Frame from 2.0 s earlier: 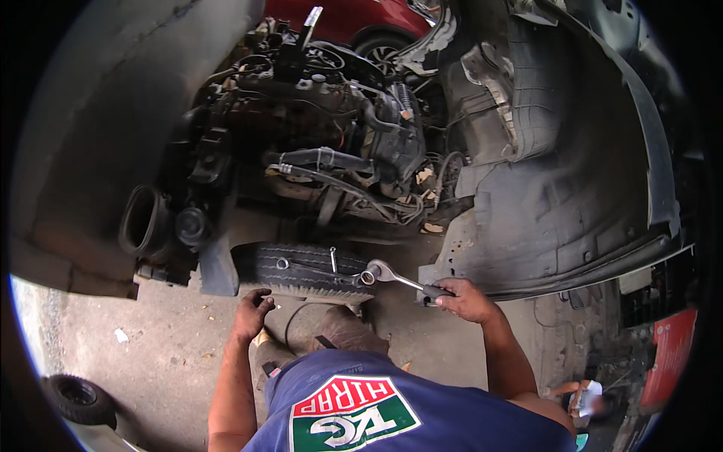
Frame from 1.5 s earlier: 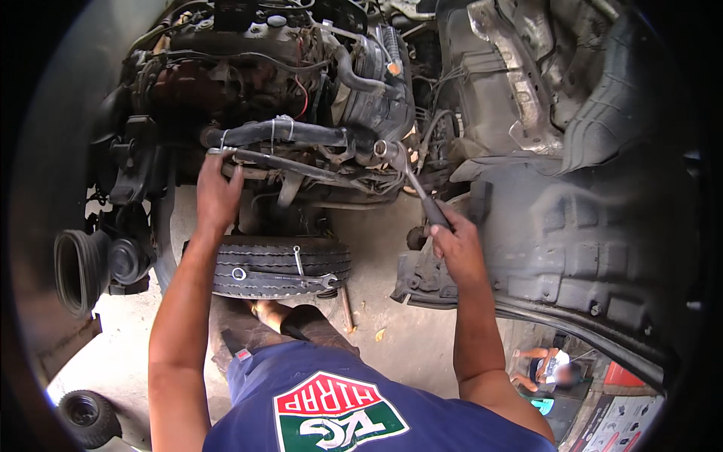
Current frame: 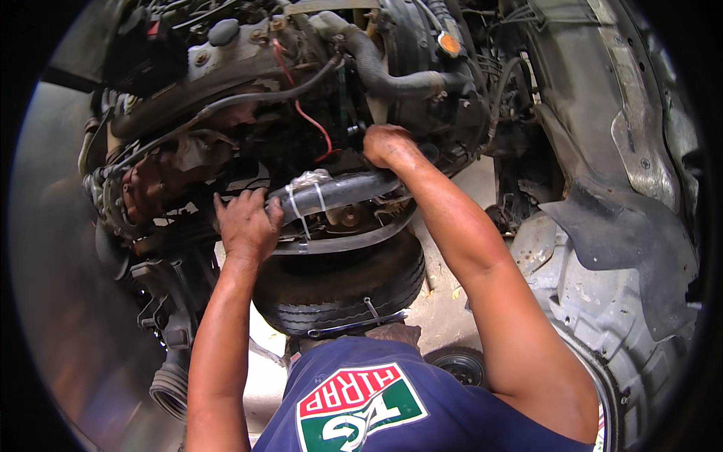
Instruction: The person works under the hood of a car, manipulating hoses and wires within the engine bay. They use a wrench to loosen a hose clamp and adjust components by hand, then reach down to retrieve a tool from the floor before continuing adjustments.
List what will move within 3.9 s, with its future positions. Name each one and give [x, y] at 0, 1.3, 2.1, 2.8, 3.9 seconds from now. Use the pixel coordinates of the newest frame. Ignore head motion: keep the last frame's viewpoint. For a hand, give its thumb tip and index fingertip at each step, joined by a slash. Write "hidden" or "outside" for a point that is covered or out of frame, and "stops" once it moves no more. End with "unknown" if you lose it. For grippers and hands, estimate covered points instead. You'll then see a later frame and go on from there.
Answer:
left hand: [274, 203]/[262, 193] [275, 193]/[262, 188] [269, 191]/[257, 187] [253, 177]/[245, 176] [270, 174]/[258, 181]
right hand: [376, 149]/[374, 144] [357, 110]/[364, 108] [375, 148]/[378, 148] [392, 292]/[394, 280] [340, 81]/[339, 91]

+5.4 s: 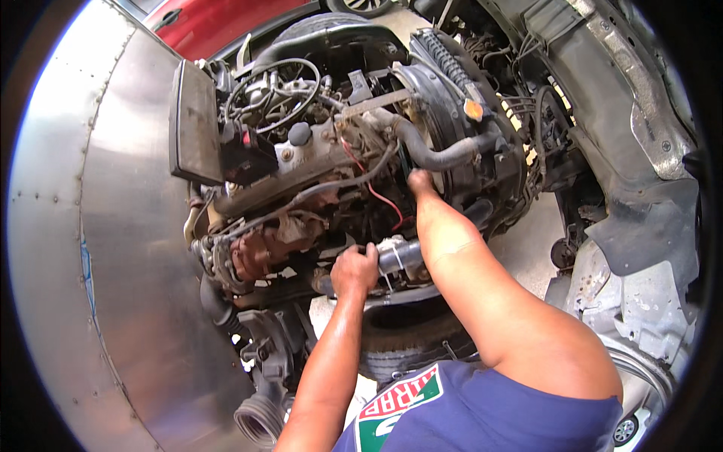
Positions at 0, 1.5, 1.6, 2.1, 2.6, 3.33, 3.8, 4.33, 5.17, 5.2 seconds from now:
left hand: [370, 244]/[358, 252] [368, 245]/[357, 252] [368, 245]/[358, 252] [402, 242]/[399, 229] [409, 171]/[427, 175] [411, 167]/[409, 177] [405, 161]/[409, 168] [412, 156]/[417, 161] [414, 158]/[427, 162] [413, 155]/[425, 158]
right hand: [408, 167]/[413, 172] [401, 163]/[408, 158] [402, 162]/[409, 156] [402, 156]/[411, 150] [399, 144]/[408, 137] [410, 170]/[412, 179] [413, 172]/[415, 165] [414, 169]/[420, 163] stops

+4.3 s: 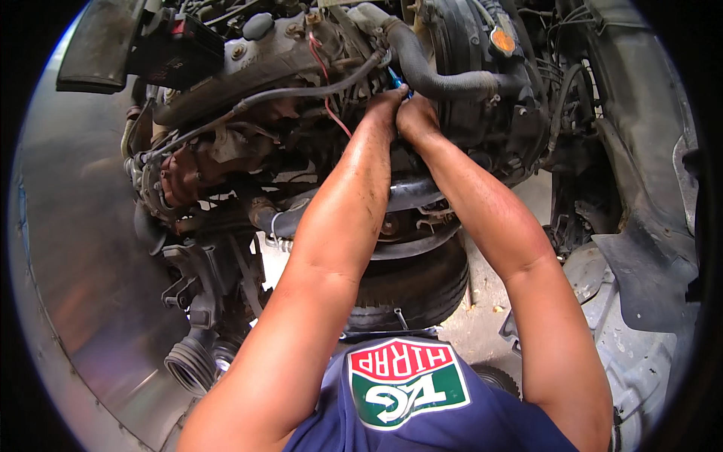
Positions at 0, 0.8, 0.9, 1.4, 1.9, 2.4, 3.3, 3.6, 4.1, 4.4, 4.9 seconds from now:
ratchet wrench with black handle: hidden hidden hidden hidden [419, 151] [414, 140] [416, 127] [419, 118] [417, 122] [416, 125] [415, 128]
blue-handled screwdriver: [398, 81] [398, 81] [398, 81] [401, 76] [405, 79] [397, 75] [392, 63] [397, 63] [404, 65] [407, 66] [395, 60]
left hand: [405, 82]/[409, 90] [407, 83]/[422, 91] [406, 80]/[421, 87] [414, 79]/[431, 91] [433, 82]/[438, 91] [425, 76]/[429, 87] [418, 55]/[425, 63] [418, 53]/[427, 61] [415, 45]/[434, 50] [414, 44]/[429, 49] [415, 53]/[429, 61]
right hand: [404, 96]/[412, 91] [401, 96]/[406, 96] [401, 92]/[405, 93] [405, 91]/[413, 85] [428, 171]/[434, 168] [423, 156]/[426, 152] [420, 129]/[423, 123] [417, 122]/[422, 113] [429, 100]/[431, 97] [428, 109]/[427, 102] [417, 152]/[421, 155]

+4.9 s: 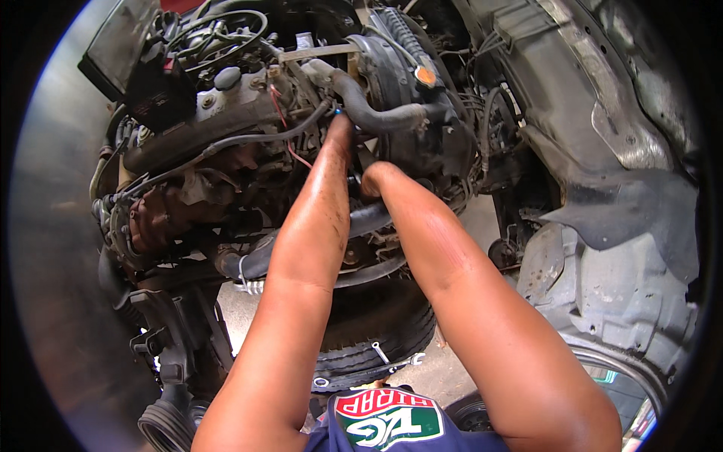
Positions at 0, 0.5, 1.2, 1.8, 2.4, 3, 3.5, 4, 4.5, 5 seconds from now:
left hand: [354, 103]/[366, 109] [355, 101]/[368, 100] [349, 87]/[366, 83] [362, 112]/[370, 109] [354, 100]/[366, 100] [344, 95]/[355, 92] [348, 101]/[360, 99] [346, 88]/[363, 87] [344, 89]/[358, 82] [342, 106]/[343, 96]
right hand: [364, 195]/[368, 199] [374, 176]/[376, 161] [367, 149]/[364, 147] [361, 203]/[367, 209] [368, 175]/[368, 171] [358, 149]/[355, 145] [367, 198]/[370, 201] [368, 169]/[366, 167] [359, 166]/[355, 163] [369, 180]/[368, 181]

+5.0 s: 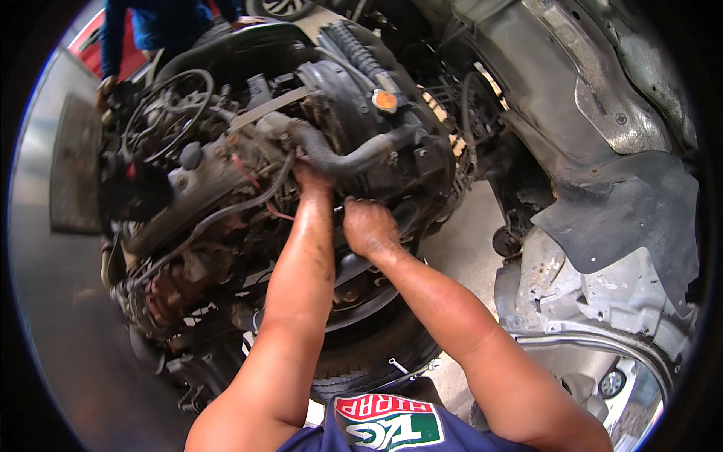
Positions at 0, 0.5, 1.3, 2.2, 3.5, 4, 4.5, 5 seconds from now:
blue-handled screwdriver: [308, 150] [311, 156] [321, 154] hidden hidden hidden [301, 116] hidden
left hand: [313, 140]/[312, 128] [302, 150]/[312, 146] [320, 144]/[328, 148] [320, 124]/[330, 123] [338, 145]/[330, 139] [291, 265]/[275, 244] [273, 290]/[274, 280] [274, 284]/[270, 277]
right hand: [354, 213]/[354, 213] [347, 228]/[345, 223] [338, 213]/[344, 207] [323, 157]/[328, 158] [312, 169]/[311, 165] [329, 197]/[331, 191] [318, 153]/[322, 150] [316, 152]/[319, 157]

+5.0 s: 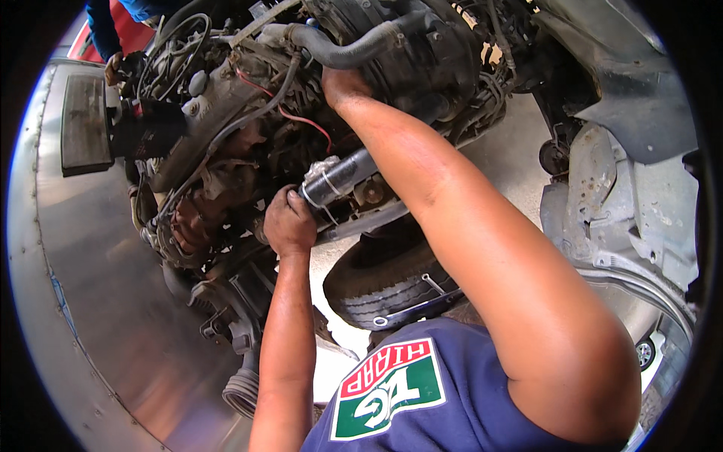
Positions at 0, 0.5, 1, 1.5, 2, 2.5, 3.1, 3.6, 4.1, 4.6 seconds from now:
blue-handled screwdriver: hidden hidden hidden [316, 32] [329, 35] [348, 37] [332, 59] [473, 198] hidden hidden
left hand: [294, 192]/[293, 187] [297, 190]/[295, 187] [305, 194]/[299, 189] [308, 200]/[302, 193] [313, 197]/[306, 190] [314, 194]/[306, 189] [313, 191]/[307, 191] [296, 188]/[295, 188] [284, 186]/[285, 187] [297, 188]/[297, 189]
right hand: [329, 58]/[337, 66] [368, 109]/[374, 106] [312, 57]/[321, 50] [307, 33]/[316, 31] [310, 32]/[324, 28] [320, 44]/[334, 39] [336, 55]/[346, 54] [490, 189]/[510, 173] [511, 235]/[513, 222] [452, 118]/[449, 104]

